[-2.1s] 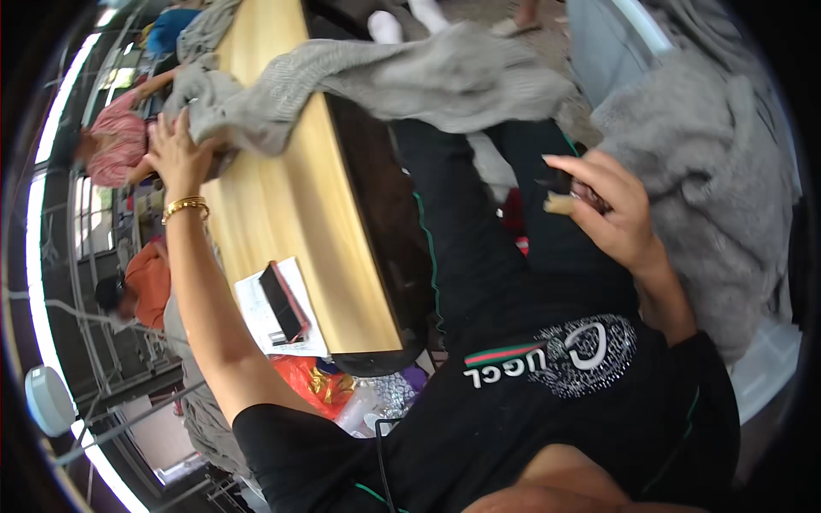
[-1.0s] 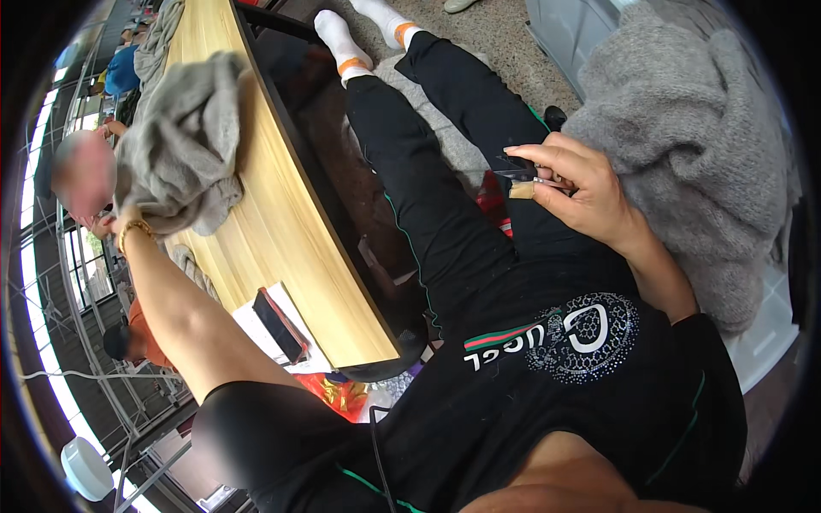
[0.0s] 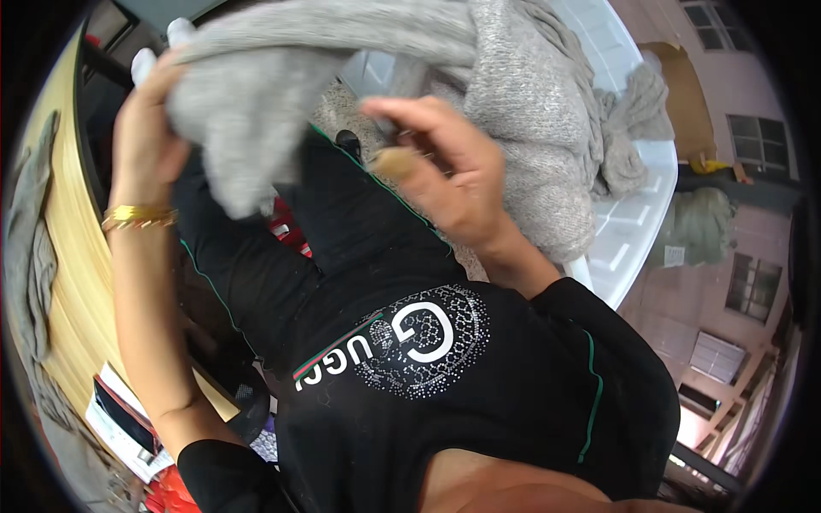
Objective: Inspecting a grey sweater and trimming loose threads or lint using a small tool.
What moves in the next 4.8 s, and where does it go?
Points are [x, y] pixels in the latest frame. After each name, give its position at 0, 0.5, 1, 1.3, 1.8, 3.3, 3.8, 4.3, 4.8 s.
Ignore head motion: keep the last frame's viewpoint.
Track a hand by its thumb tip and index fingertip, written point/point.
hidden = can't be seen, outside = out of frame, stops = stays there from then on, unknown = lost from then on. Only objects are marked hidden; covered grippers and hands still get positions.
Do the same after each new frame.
grey knit sweater with sparkly buttons: [436, 58] [428, 71] [484, 113] [480, 114] [407, 94] [482, 141] [298, 166] [327, 143] [322, 151]
small thread snips: [413, 141] [398, 158] [299, 228] [297, 224] [300, 226] [306, 240] [344, 291] [240, 198] [237, 210]
left hand: [178, 69]/[200, 46] [97, 166]/[111, 149] [495, 114]/[525, 33] [514, 77]/[522, 39] [111, 104]/[107, 69] [315, 46]/[343, 25] [97, 290]/[96, 270] [164, 268]/[174, 235] [160, 266]/[178, 228]
right hand: [370, 180]/[370, 104] [378, 163]/[371, 134] [295, 240]/[305, 237] [299, 237]/[307, 235] [300, 239]/[307, 231] [315, 249]/[317, 241] [313, 285]/[291, 294] [231, 223]/[207, 197] [232, 239]/[205, 209]

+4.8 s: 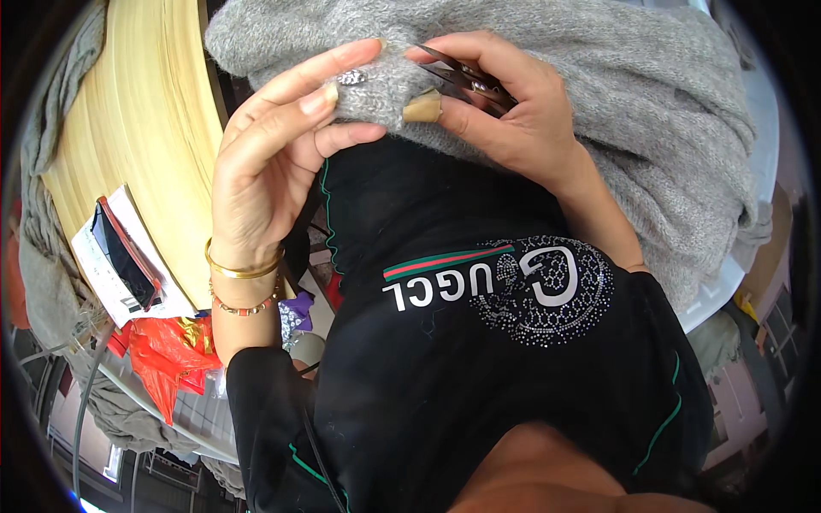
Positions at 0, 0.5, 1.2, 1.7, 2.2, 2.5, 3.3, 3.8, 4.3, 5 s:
grey knit sweater with sparkly buttons: [564, 83] [565, 75] [559, 72] [571, 79] [572, 87] [598, 95] [624, 114] [633, 127] [639, 140] [635, 143]
small thread snips: [467, 80] [470, 67] [471, 85] [484, 78] [486, 83] [482, 80] [422, 121] [423, 103] [420, 97] [415, 107]
left hand: [310, 87]/[361, 46] [321, 99]/[333, 40] [342, 96]/[344, 46] [333, 88]/[347, 58] [332, 89]/[342, 80] [328, 92]/[334, 74] [335, 88]/[336, 77] [320, 87]/[335, 79] [319, 87]/[342, 86] [302, 83]/[326, 85]
right hand: [431, 106]/[417, 47] [435, 94]/[423, 45] [433, 108]/[430, 83] [438, 97]/[437, 76] [443, 102]/[434, 81] [451, 113]/[424, 56] [445, 141]/[407, 91] [449, 135]/[439, 80] [463, 118]/[460, 84] [445, 131]/[449, 87]

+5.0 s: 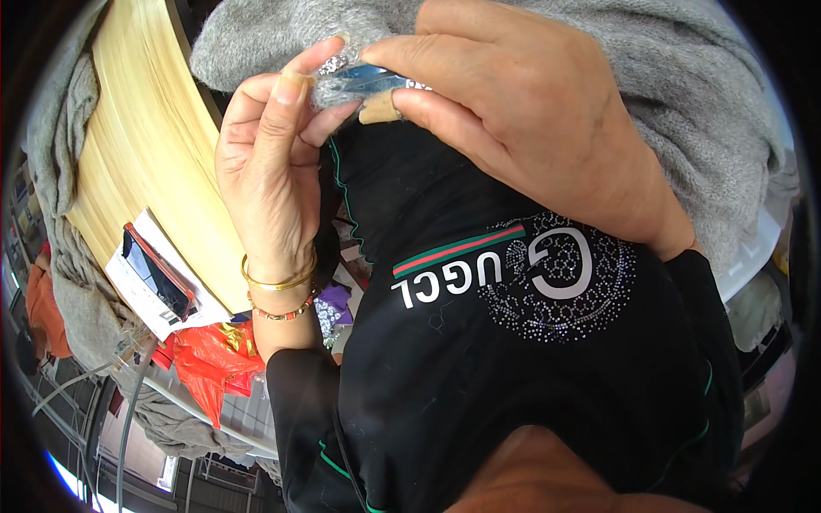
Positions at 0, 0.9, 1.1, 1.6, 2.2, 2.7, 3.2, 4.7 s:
grey knit sweater with sparkly buttons: [635, 77] [634, 84] [497, 102] [530, 92] [538, 89] [539, 89] [542, 123] [519, 118]
small thread snips: [378, 81] [381, 65] [434, 21] hidden hidden hidden [497, 47] [492, 51]
left hand: [274, 85]/[298, 81] [287, 84]/[304, 84] [262, 73]/[269, 68] [320, 85]/[318, 49] [379, 77]/[334, 59] [355, 65]/[340, 55] [335, 63]/[331, 55] [379, 79]/[371, 73]
right hand: [418, 99]/[406, 53] [412, 76]/[416, 50] [443, 43]/[437, 7] [491, 19]/[487, 3] [502, 4]/outside [502, 8]/outside [483, 67]/[463, 20] [481, 79]/[465, 36]

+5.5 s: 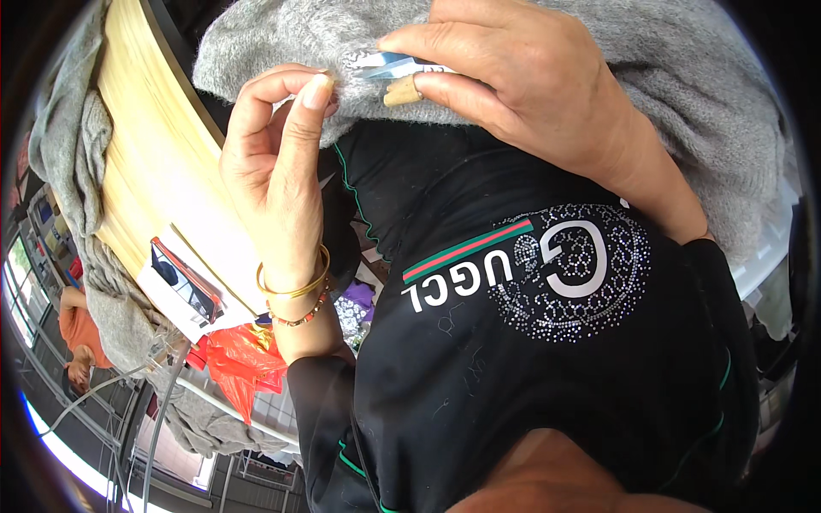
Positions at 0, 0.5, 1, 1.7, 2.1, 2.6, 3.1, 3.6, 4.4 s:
grey knit sweater with sparkly buttons: [616, 71] [618, 71] [620, 74] [540, 88] [552, 95] [544, 98] [545, 108] [557, 109] [578, 97]
small thread snips: [404, 65] [403, 62] [402, 61] hidden hidden hidden [452, 5] outside hidden
left hand: [318, 89]/[316, 80] [326, 87]/[321, 80] [339, 93]/[333, 86] [295, 89]/[286, 87] [397, 69]/[394, 42] [369, 45]/[387, 29] [361, 39]/[374, 20] [409, 69]/[392, 38] [414, 46]/[401, 28]
right hand: [423, 92]/[410, 39] [415, 83]/[404, 33] [422, 80]/[407, 41] [501, 11]/outside [503, 14]/outside [456, 21]/[438, 5] [433, 24]/[452, 49] [444, 12]/[462, 44] outside/[558, 17]

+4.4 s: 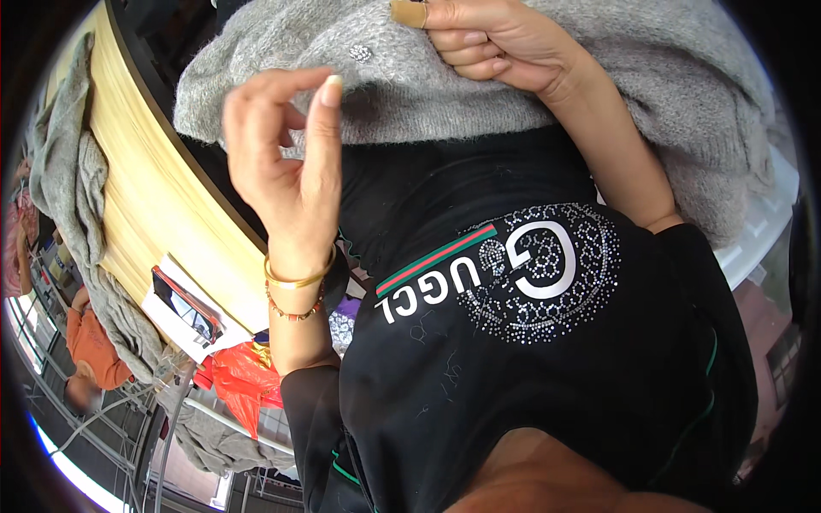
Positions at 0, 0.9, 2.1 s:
grey knit sweater with sparkly buttons: [494, 103] [458, 94] [462, 98]
small thread snips: hidden [409, 21] [430, 33]
left hand: [334, 90]/[320, 78] [300, 92]/[316, 82] [377, 118]/[329, 20]
right hand: [404, 7]/[463, 30] [389, 47]/[373, 35] [444, 46]/[423, 17]

